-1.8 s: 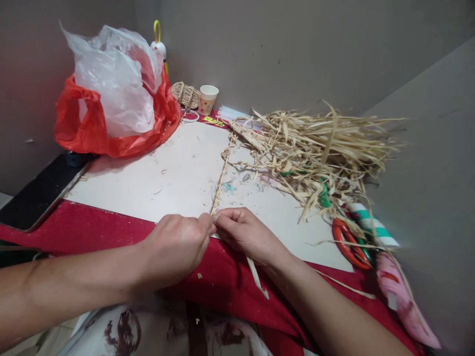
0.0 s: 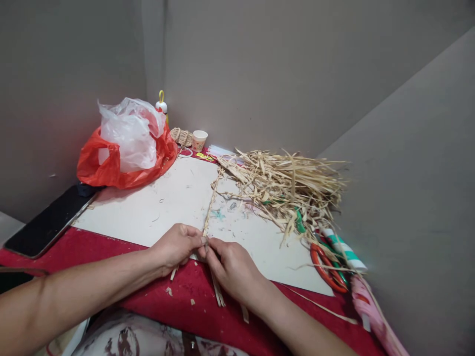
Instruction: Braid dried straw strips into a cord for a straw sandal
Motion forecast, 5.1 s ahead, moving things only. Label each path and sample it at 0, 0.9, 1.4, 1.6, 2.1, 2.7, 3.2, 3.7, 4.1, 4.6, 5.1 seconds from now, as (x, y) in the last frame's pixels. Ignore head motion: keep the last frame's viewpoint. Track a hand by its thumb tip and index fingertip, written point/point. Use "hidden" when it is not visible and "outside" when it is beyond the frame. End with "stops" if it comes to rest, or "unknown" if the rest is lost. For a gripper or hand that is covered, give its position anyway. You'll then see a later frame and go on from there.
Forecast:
braided straw cord: (209, 213) (208, 216) (213, 208) (209, 199) (215, 170) (218, 141) (225, 136) (218, 130) (207, 156) (205, 159) (210, 148)
woven straw sandal sole: (232, 170) (232, 170) (232, 170) (228, 163) (271, 134) (264, 149) stops
left hand: (210, 238)/(205, 252) (208, 241)/(207, 251) (212, 230)/(208, 240) (206, 219)/(202, 229) (212, 175)/(211, 185) (202, 162)/(200, 169) (205, 168)/(205, 173) (202, 153)/(201, 160) (207, 151)/(207, 157) (208, 154)/(209, 159) (198, 148)/(199, 152)
right hand: (207, 248)/(203, 256) (230, 194)/(232, 204) (233, 162)/(237, 147) (226, 161)/(227, 148) (255, 138)/(254, 129) (220, 163)/(221, 162) (229, 154)/(231, 154) (227, 147)/(227, 145) (211, 158)/(212, 149) (205, 164)/(205, 163) (212, 149)/(215, 155)

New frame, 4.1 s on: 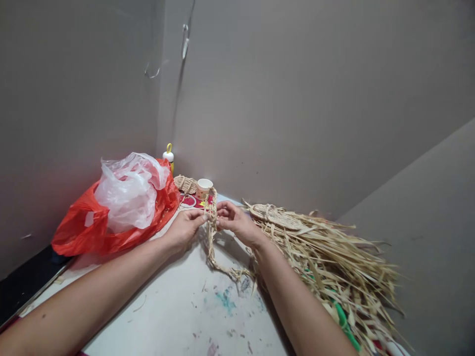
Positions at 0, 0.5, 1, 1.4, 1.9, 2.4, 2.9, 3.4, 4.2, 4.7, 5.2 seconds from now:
braided straw cord: (212, 220) (209, 223) (216, 208) (213, 220) (214, 216) (216, 221) (218, 222) (221, 219) (218, 212) (214, 215) (224, 204)
left hand: (212, 216)/(211, 221) (213, 219)/(214, 223) (202, 209)/(203, 212) (213, 219)/(216, 221) (212, 214)/(212, 218) (213, 216)/(211, 220) (216, 218)/(211, 224) (215, 214)/(209, 219) (211, 213)/(204, 218) (212, 215)/(205, 221) (198, 202)/(191, 206)
right hand: (216, 223)/(217, 209) (209, 230)/(209, 225) (217, 209)/(221, 215) (211, 213)/(217, 221) (215, 211)/(213, 215) (215, 220)/(218, 220) (216, 220)/(220, 223) (217, 214)/(219, 218) (235, 214)/(233, 207) (219, 221)/(220, 223) (249, 206)/(249, 207)

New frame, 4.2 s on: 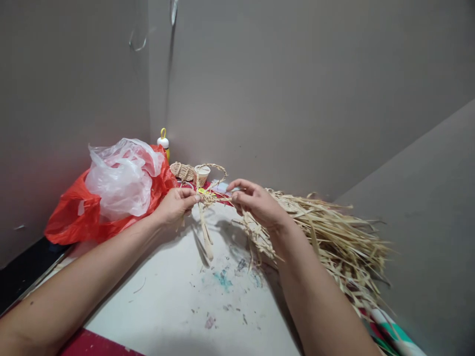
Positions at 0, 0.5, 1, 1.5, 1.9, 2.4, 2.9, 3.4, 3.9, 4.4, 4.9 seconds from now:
braided straw cord: (214, 197) (209, 200) (220, 189) (228, 191) (237, 193) (274, 161) (293, 169) (212, 208) (213, 208) (210, 195) (219, 183)
left hand: (206, 198)/(200, 204) (207, 200)/(200, 206) (193, 187)/(186, 192) (192, 189)/(186, 192) (184, 184)/(179, 189) (171, 183)/(169, 187) (183, 188)/(178, 193) (206, 204)/(200, 211) (210, 209)/(204, 215) (200, 200)/(198, 203) (192, 196)/(192, 200)
right hand: (231, 198)/(229, 192) (215, 205)/(216, 208) (245, 189)/(245, 190) (270, 199)/(256, 187) (306, 208)/(274, 184) (408, 149)/(401, 142) outside (217, 206)/(216, 209) (222, 210)/(221, 213) (223, 206)/(225, 201) (235, 197)/(234, 195)

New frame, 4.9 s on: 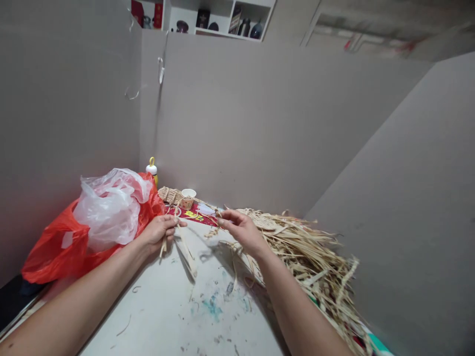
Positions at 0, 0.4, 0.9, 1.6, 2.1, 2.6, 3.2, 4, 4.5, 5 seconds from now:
braided straw cord: (204, 208) (224, 210) (231, 227) (206, 247) (208, 244) (205, 237) (208, 234) (205, 230) (206, 238) (206, 243)
left hand: (181, 221)/(181, 225) (173, 212)/(168, 218) (193, 241)/(187, 242) (203, 255)/(196, 258) (203, 242)/(199, 246) (202, 241)/(198, 247) (201, 240)/(197, 247) (197, 247)/(203, 247) (200, 254)/(202, 252) (201, 258)/(203, 259)
right hand: (219, 221)/(218, 218) (299, 215)/(299, 219) (318, 214)/(316, 218) (213, 251)/(210, 255) (219, 242)/(207, 239) (216, 238)/(215, 240) (215, 229)/(220, 234) (215, 227)/(208, 228) (207, 242)/(202, 245) (208, 246)/(204, 250)

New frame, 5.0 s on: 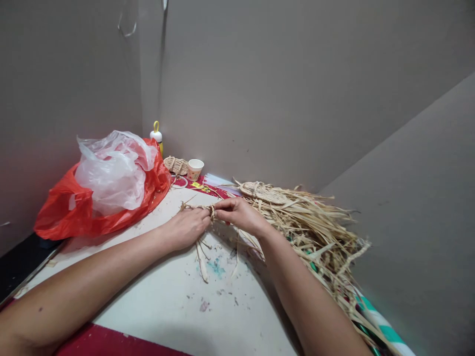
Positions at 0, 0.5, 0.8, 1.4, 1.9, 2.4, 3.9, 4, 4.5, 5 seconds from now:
braided straw cord: (212, 212) (218, 218) (221, 226) (220, 209) (232, 204) (234, 207) (221, 205) (222, 205) (227, 205) (223, 205)
left hand: (206, 226)/(208, 226) (211, 229)/(213, 230) (215, 234)/(220, 232) (209, 220)/(211, 230) (235, 218)/(235, 222) (237, 221)/(238, 224) (222, 217)/(224, 218) (222, 217)/(224, 218) (223, 215)/(225, 216) (223, 212)/(220, 214)
right hand: (214, 215)/(210, 219) (221, 215)/(224, 218) (225, 222)/(226, 223) (223, 198)/(227, 201) (237, 191)/(241, 193) unknown

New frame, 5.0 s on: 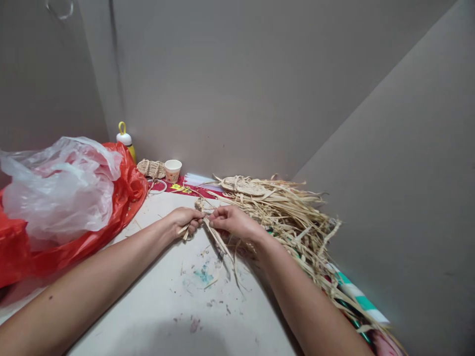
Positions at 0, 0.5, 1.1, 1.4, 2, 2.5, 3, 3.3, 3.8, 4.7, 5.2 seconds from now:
left hand: (204, 216)/(202, 218) (202, 218)/(204, 217) (203, 220)/(203, 218) (204, 218)/(204, 219) (203, 220)/(208, 216) (203, 221)/(206, 218) (205, 225)/(209, 227) (199, 221)/(197, 228) unknown
right hand: (206, 225)/(210, 224) (206, 220)/(213, 222) (209, 219)/(215, 224) (206, 225)/(209, 232) (216, 209)/(215, 219) (203, 213)/(207, 223) (203, 221)/(205, 228) (204, 222)/(206, 226) (202, 224)/(207, 229) (207, 224)/(207, 231) (210, 224)/(211, 234)

